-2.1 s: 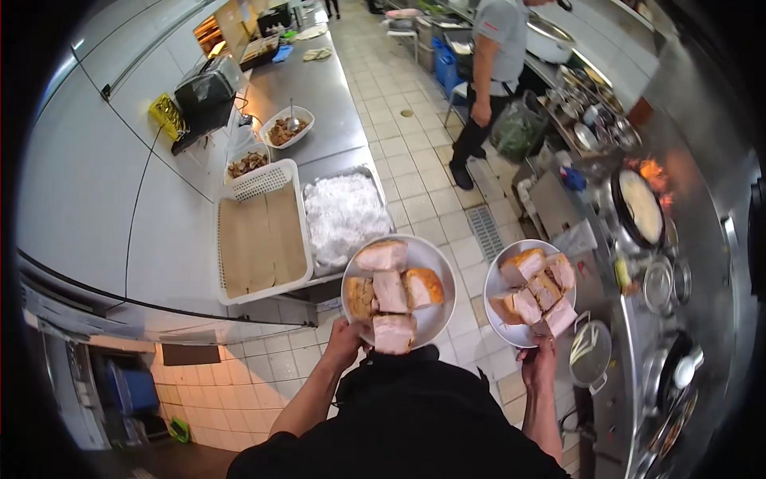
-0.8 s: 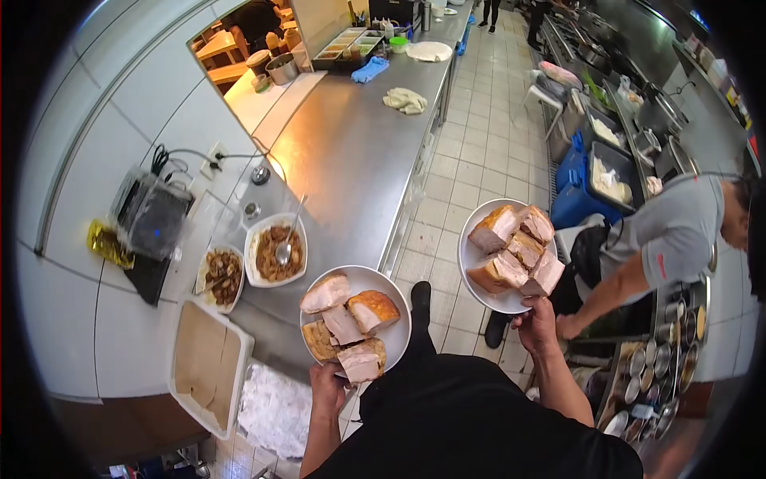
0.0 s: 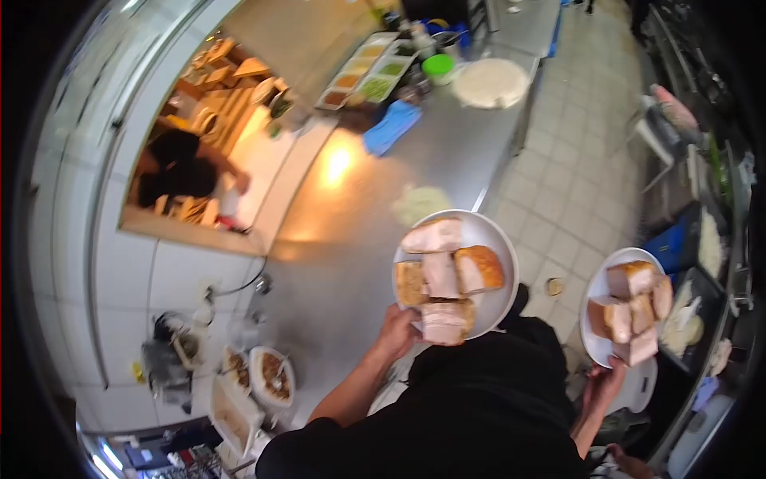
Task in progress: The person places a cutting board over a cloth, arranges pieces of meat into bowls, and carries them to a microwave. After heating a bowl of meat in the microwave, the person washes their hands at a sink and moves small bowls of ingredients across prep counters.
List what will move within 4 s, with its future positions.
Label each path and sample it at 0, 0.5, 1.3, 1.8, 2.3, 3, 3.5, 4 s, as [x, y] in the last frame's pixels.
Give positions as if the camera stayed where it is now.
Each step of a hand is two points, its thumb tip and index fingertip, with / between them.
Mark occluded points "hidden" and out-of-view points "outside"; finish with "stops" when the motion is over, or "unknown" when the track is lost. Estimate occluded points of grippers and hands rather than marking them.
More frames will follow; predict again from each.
metal bowl of pork belly pieces: [455, 275] [521, 127] [518, 62] [505, 62] [511, 33] stops
metal bowl of pork belly pieces: [625, 308] [651, 113] [615, 26] outside outside outside outside outside
stainless steel thermos: [489, 8] [489, 8] [489, 8] [489, 8] [489, 8] [487, 6] outside outside
left hand: [419, 312]/[429, 302] [503, 142]/[512, 143] [535, 70]/[536, 71] [530, 66]/[530, 67] [522, 32]/[529, 42] [493, 2]/[482, 6] outside outside
right hand: [615, 356]/[613, 351] [664, 145]/[658, 145] [632, 36]/[629, 39] [600, 8]/[597, 11] [580, 2]/[577, 5] outside outside outside

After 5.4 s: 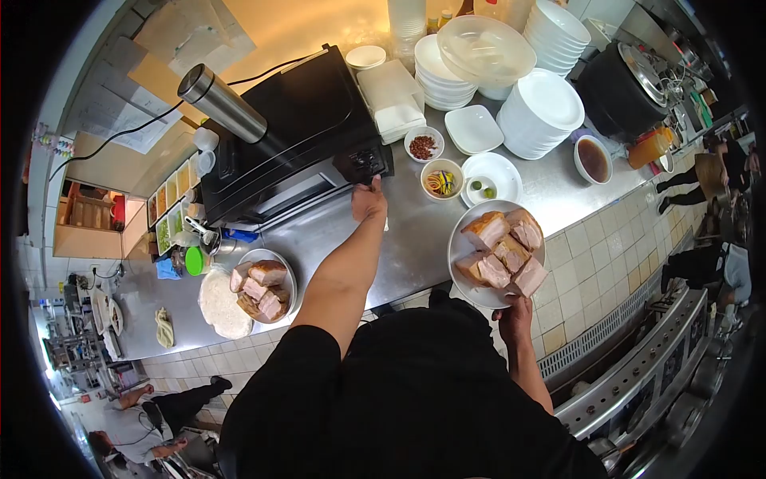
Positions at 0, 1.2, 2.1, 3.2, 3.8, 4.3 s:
metal bowl of pork belly pieces: [497, 253] [479, 248] [289, 237] [251, 197] stops
black microwave door: [291, 198] [284, 218] [276, 257] stops
left hand: [383, 177]/[372, 192] [373, 225]/[362, 235] [345, 307]/[340, 316] [315, 333]/[311, 336] [300, 340]/[296, 337] [297, 341]/[291, 334]
right hand: [511, 296]/[506, 289] [506, 286]/[498, 278] [362, 230]/[359, 229] [302, 169]/[303, 168] stops

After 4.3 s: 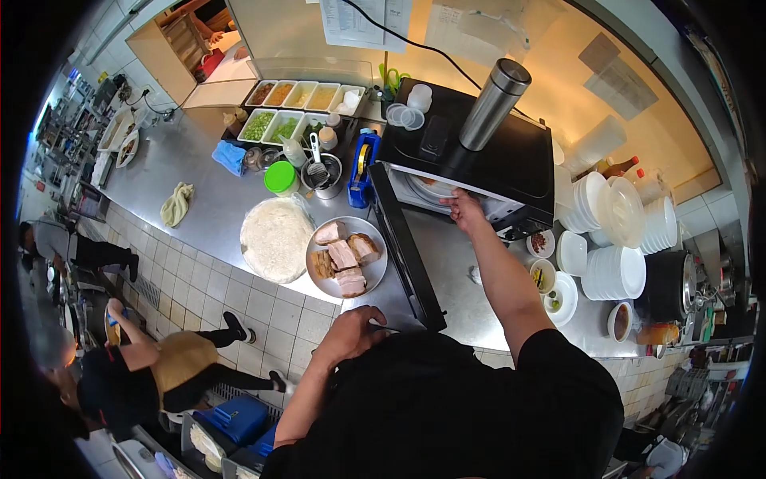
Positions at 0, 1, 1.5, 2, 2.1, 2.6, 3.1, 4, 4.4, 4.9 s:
metal bowl of pork belly pieces: [346, 257] [346, 257] [346, 257] [346, 257] [346, 257] [346, 257] [346, 257] [368, 269] [430, 285] [451, 299]
metal bowl of pork belly pieces: [432, 188] [474, 200] hidden hidden hidden hidden hidden hidden hidden hidden
black microwave door: [406, 245] [439, 222] [444, 201] stops
crumpled white tissue: [475, 274] [488, 289] [499, 294] hidden hidden hidden [498, 292] stops
left hand: [388, 335]/[381, 324] [506, 283]/[509, 263] [525, 230]/[526, 212] [526, 223]/[528, 192] [526, 222]/[527, 191] [525, 222]/[526, 191] [512, 270]/[514, 230] [339, 286]/[334, 291] [378, 284]/[372, 292] [469, 368]/[466, 360]
right hand: [455, 190]/[454, 192] [486, 295]/[488, 286] [499, 292]/[500, 291] [511, 242]/[507, 247] [513, 237]/[509, 243] [510, 236]/[503, 236] [507, 303]/[489, 308] [392, 282]/[391, 286] [442, 305]/[436, 305] [530, 427]/[521, 422]

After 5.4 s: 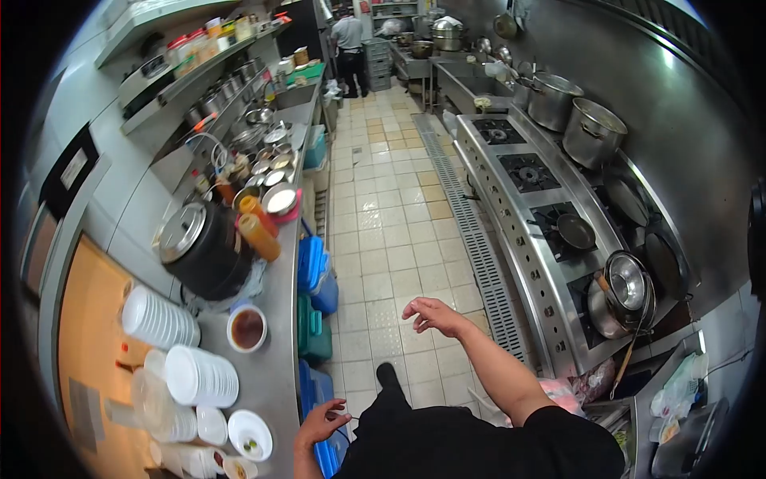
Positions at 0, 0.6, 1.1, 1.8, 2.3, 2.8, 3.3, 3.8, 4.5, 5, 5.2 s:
left hand: [351, 418]/[344, 403] [358, 237]/[353, 229] [382, 177]/[377, 175] [351, 136]/[345, 139] [349, 114]/[345, 119] [325, 103]/[321, 108] [306, 101]/[303, 105] [313, 92]/[312, 98] [313, 95]/[312, 101] [314, 97]/[313, 104] [317, 102]/[319, 108]
right hand: [415, 304]/[408, 314] [501, 356]/[495, 358] [484, 250]/[481, 255] [447, 162]/[446, 164] [428, 136]/[427, 139] [346, 79]/[347, 82] [304, 90]/[303, 93] [266, 109]/[269, 112] [286, 111]/[286, 114] [282, 103]/[283, 102] [283, 102]/[283, 102]

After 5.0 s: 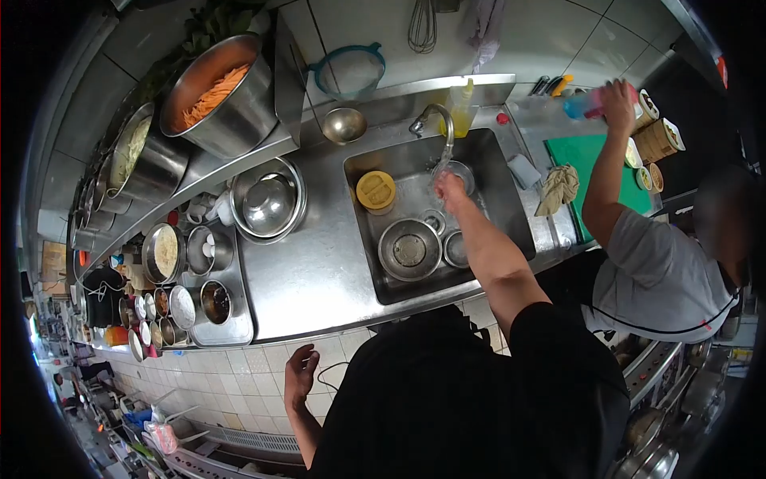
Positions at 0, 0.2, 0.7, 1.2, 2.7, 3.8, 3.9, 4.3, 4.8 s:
left hand: [318, 354]/[313, 347] [306, 364]/[306, 359] [333, 401]/[330, 399] [335, 400]/[329, 395] [329, 384]/[327, 381] [321, 354]/[322, 352] [321, 351]/[323, 348] [308, 354]/[304, 342] [346, 411]/[341, 403]
right hand: [442, 172]/[439, 177] [442, 177]/[441, 177] [442, 180]/[446, 180] [438, 176]/[444, 172] [428, 188]/[423, 200] [529, 343]/[517, 350] [522, 378]/[510, 384] [489, 385]/[489, 386] [479, 350]/[486, 343]

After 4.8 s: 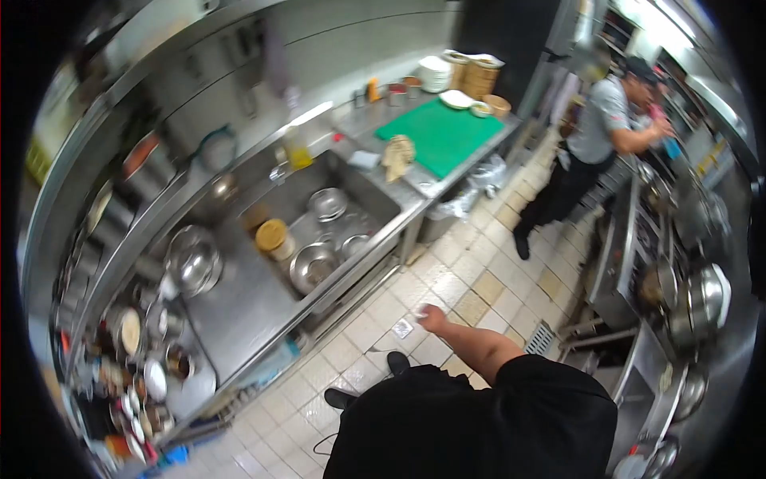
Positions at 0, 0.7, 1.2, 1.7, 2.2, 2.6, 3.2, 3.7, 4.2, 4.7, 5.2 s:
left hand: [340, 441]/[334, 438] outside outside outside [355, 465]/[361, 456] [310, 411]/[313, 406] [339, 430]/[339, 422] [342, 431]/[345, 424] [347, 422]/[352, 428] [357, 440]/[358, 433] [366, 451]/[368, 442]
right hand: [418, 319]/[423, 311] [338, 372]/[339, 358] [254, 406]/[240, 392] [238, 415]/[241, 411] [223, 468]/[223, 465] [249, 475]/[247, 472] outside outside outside outside [237, 457]/[232, 458]

